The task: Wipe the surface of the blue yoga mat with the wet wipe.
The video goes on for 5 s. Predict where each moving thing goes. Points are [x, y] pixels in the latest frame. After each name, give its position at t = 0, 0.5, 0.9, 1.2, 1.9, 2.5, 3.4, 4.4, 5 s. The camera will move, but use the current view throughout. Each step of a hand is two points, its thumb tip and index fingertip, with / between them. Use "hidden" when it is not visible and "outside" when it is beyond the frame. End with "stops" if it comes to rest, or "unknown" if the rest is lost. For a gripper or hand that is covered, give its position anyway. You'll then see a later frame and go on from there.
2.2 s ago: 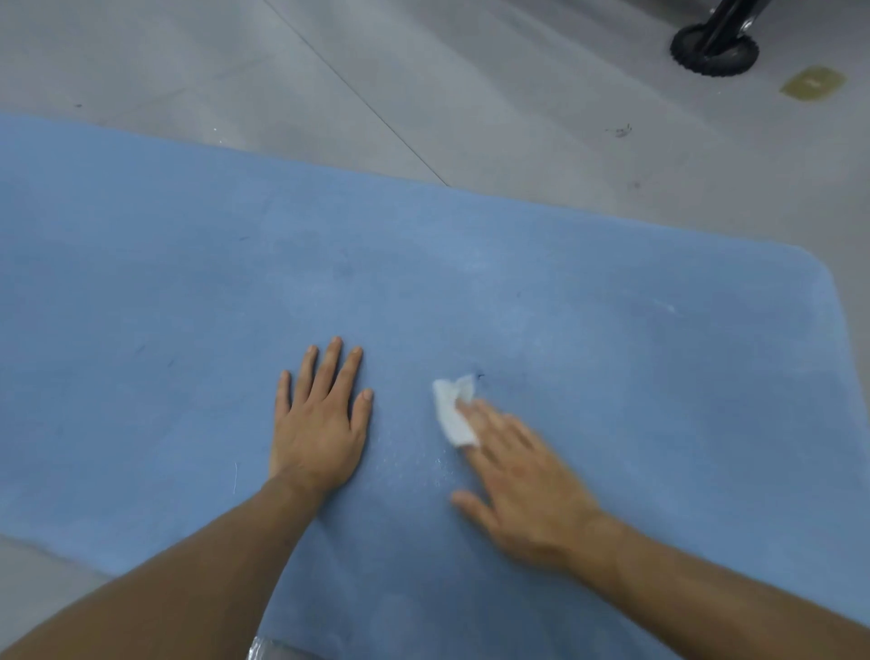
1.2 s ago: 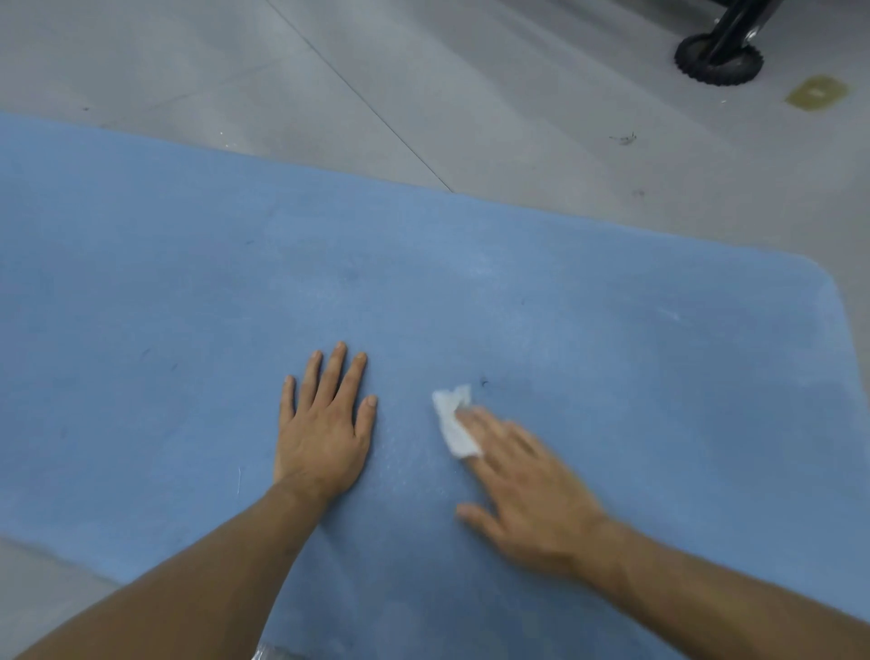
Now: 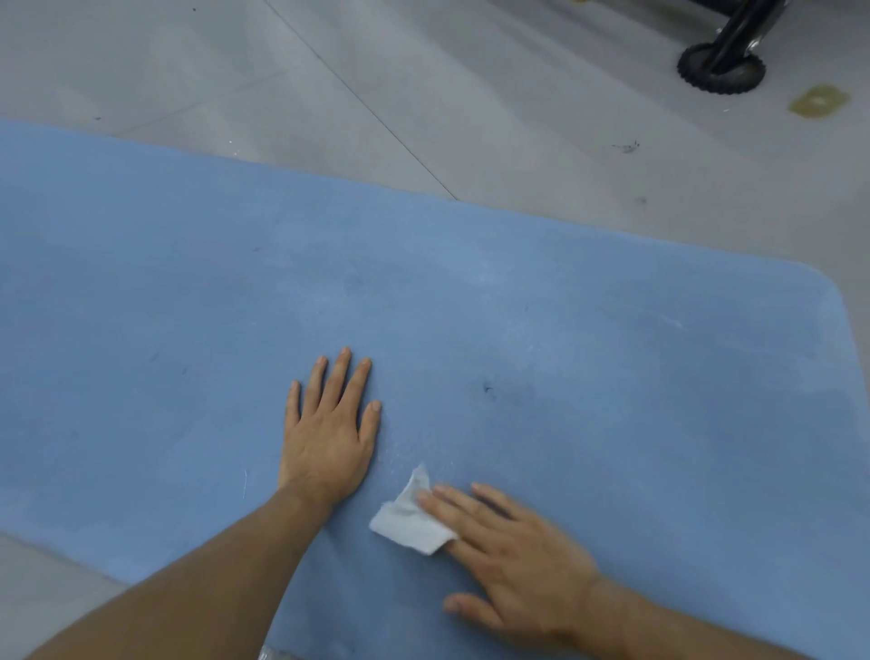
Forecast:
white wet wipe: [411, 518] [596, 350] [387, 546] [503, 394] [367, 589] [510, 349] [389, 507] [271, 406] [376, 406]
left hand: [371, 400]/[360, 358] [369, 400]/[361, 357] [369, 401]/[361, 358] [367, 406]/[360, 361] [366, 408]/[360, 365] [367, 407]/[360, 364] [385, 532]/[400, 470] [308, 454]/[289, 398] [393, 456]/[402, 406]
right hand: [448, 590]/[439, 512] [583, 402]/[603, 349] [419, 648]/[402, 565] [515, 444]/[521, 386] [428, 629]/[400, 601] [497, 397]/[517, 347] [468, 512]/[476, 508] [487, 431]/[491, 379] [483, 431]/[492, 380]

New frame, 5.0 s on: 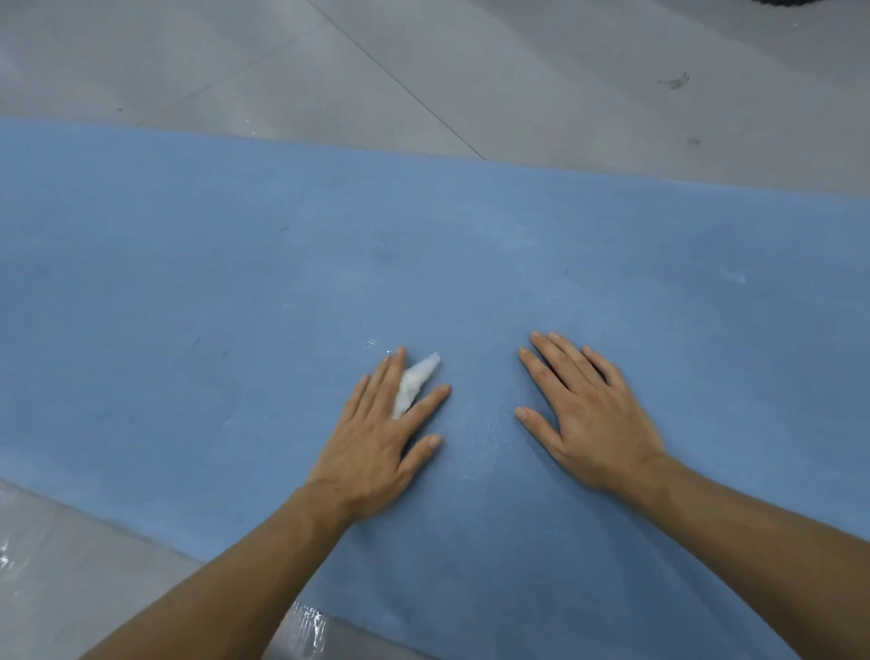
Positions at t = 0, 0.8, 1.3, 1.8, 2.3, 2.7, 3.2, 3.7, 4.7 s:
white wet wipe: [413, 382] [442, 339] [236, 352] [422, 418] [244, 411] [397, 459] [335, 393] [292, 348] [276, 253]
left hand: [434, 431]/[440, 381] [460, 403]/[451, 345] [277, 391]/[250, 360] [446, 494]/[432, 423] [281, 459]/[262, 412] [418, 544]/[407, 464] [363, 457]/[347, 397] [334, 393]/[303, 350] [302, 285]/[288, 257]
right hand: [526, 404]/[532, 350] [526, 402]/[533, 350] [526, 404]/[534, 352] [525, 405]/[532, 351] [526, 407]/[532, 351] [526, 407]/[532, 352] [525, 406]/[531, 352] [517, 396]/[527, 348] [423, 262]/[442, 232]

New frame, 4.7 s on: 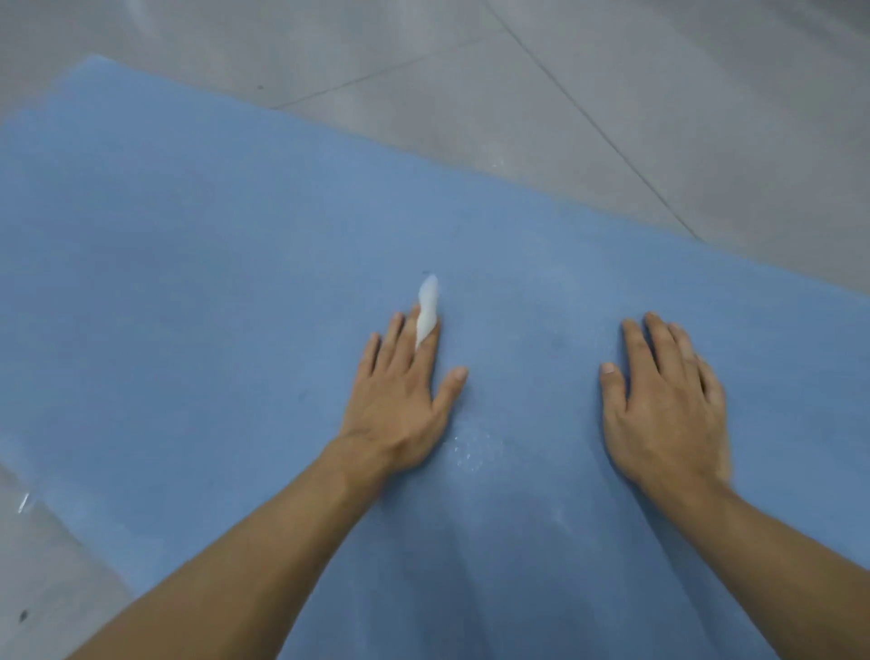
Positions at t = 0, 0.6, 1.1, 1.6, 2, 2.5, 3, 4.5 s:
white wet wipe: [427, 310] [504, 234] [533, 221] [554, 241] [553, 241] [557, 237] [517, 296] [499, 258]
left hand: [457, 365]/[433, 313] [491, 290]/[509, 246] [518, 280]/[534, 233] [531, 308]/[555, 252] [531, 307]/[556, 248] [530, 307]/[559, 255] [471, 355]/[517, 309] [482, 300]/[518, 264]
right hand: [616, 369]/[639, 329] [626, 368]/[647, 328] [622, 366]/[644, 325] [620, 368]/[645, 326] [618, 373]/[646, 327] [619, 366]/[643, 325] [502, 417]/[563, 401] [491, 427]/[562, 419]

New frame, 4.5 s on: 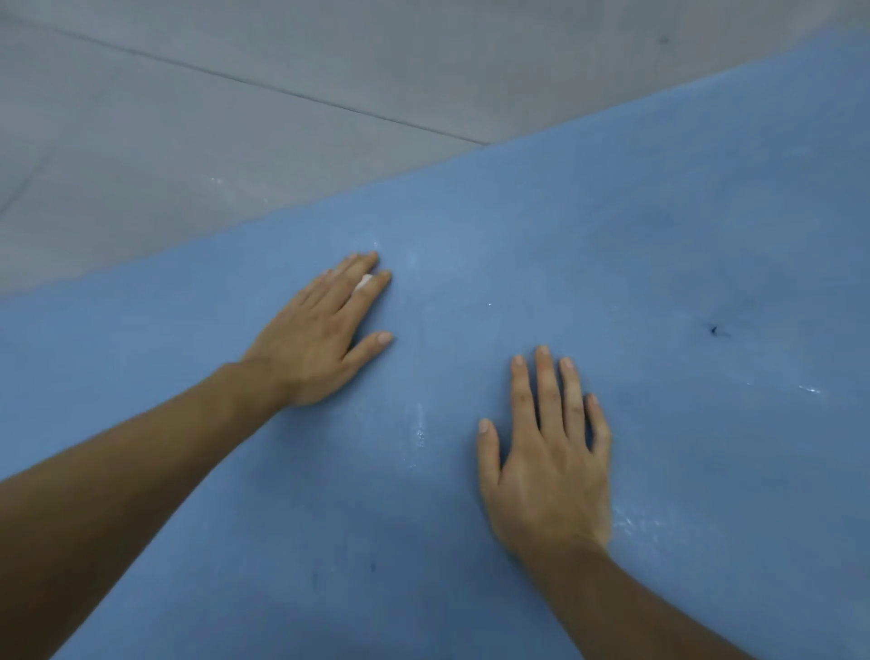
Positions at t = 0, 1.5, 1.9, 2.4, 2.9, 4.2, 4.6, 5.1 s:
white wet wipe: [363, 283] [368, 392] [321, 432] [213, 334] [248, 522] [245, 584] outside outside
left hand: [387, 331]/[380, 273] [370, 454]/[380, 387] [320, 497]/[337, 424] [250, 383]/[245, 325] [286, 609]/[289, 515] outside/[294, 554] outside outside
right hand: [494, 423]/[532, 364] [493, 424]/[534, 365] [490, 426]/[529, 362] [488, 425]/[528, 363] [418, 583]/[476, 484] [418, 598]/[472, 496] [420, 599]/[475, 500] outside/[382, 579]

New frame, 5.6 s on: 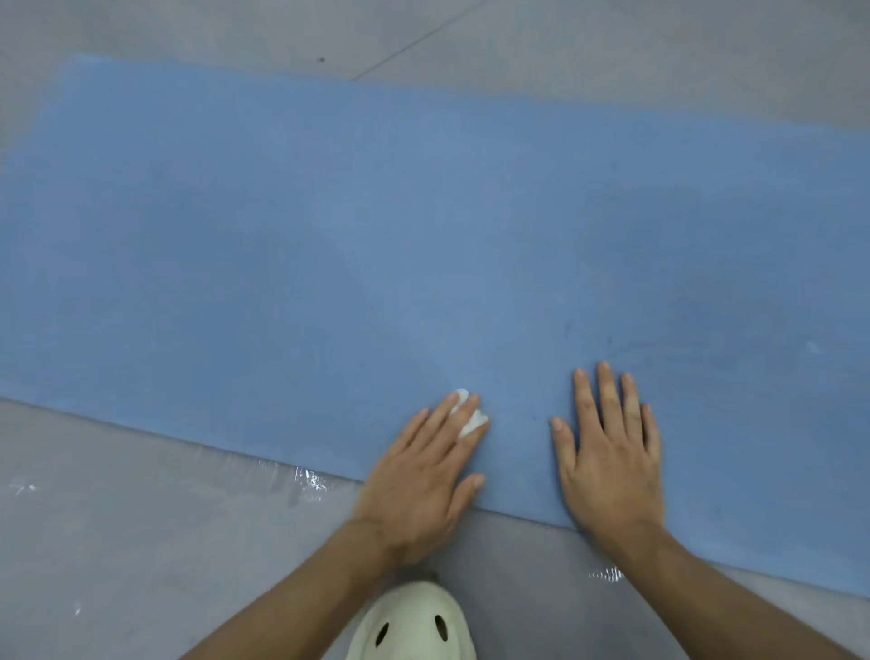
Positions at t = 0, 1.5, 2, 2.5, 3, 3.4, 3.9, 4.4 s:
white wet wipe: [470, 415] [381, 323] [337, 376] [247, 362] [392, 392] [305, 270] [510, 339] [559, 410]
left hand: [475, 469]/[478, 416] [417, 370]/[392, 323] [365, 424]/[346, 371] [306, 390]/[264, 361] [432, 455]/[407, 394] [346, 293]/[307, 269] [527, 390]/[519, 340] [541, 432]/[575, 395]
right hand: [564, 421]/[589, 378] [565, 422]/[591, 376] [564, 424]/[591, 378] [529, 398]/[568, 353] [523, 398]/[557, 351] [520, 397]/[552, 346] [534, 404]/[560, 351] [592, 460]/[585, 407]

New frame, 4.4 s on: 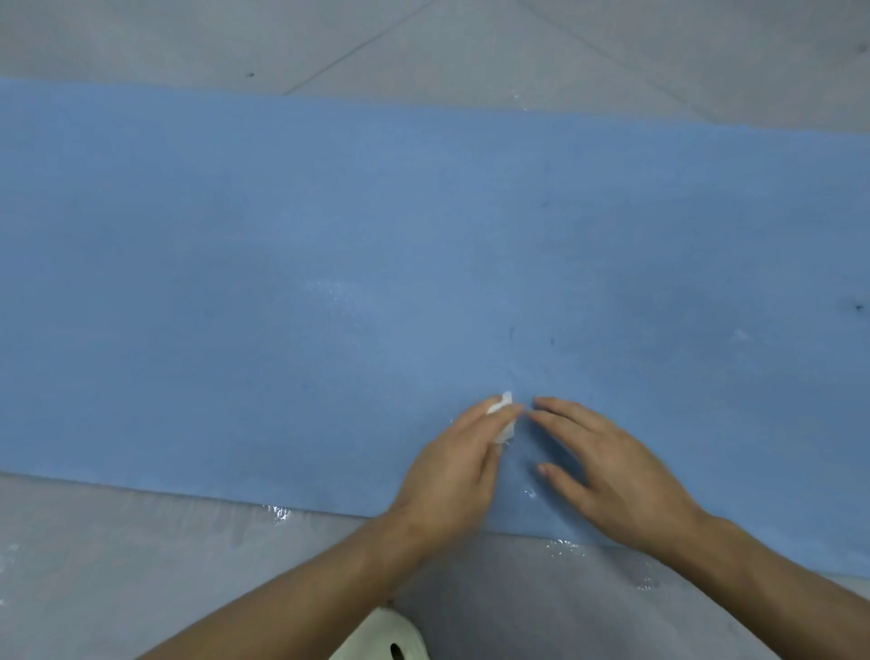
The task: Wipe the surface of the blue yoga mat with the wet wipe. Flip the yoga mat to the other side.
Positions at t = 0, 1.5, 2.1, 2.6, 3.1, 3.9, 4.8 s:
white wet wipe: [503, 416] [640, 462] hidden hidden hidden hidden hidden
blue yoga mat with grey underside: [469, 316] [526, 305] [570, 259] [703, 111] outside outside [626, 218]
left hand: [487, 440]/[518, 400] [492, 482]/[511, 485] [541, 402]/[479, 387] [696, 156]/[576, 119] unknown
right hand: [539, 464]/[530, 410] [638, 506]/[603, 460] [695, 426]/[684, 416] [866, 187]/outside unknown

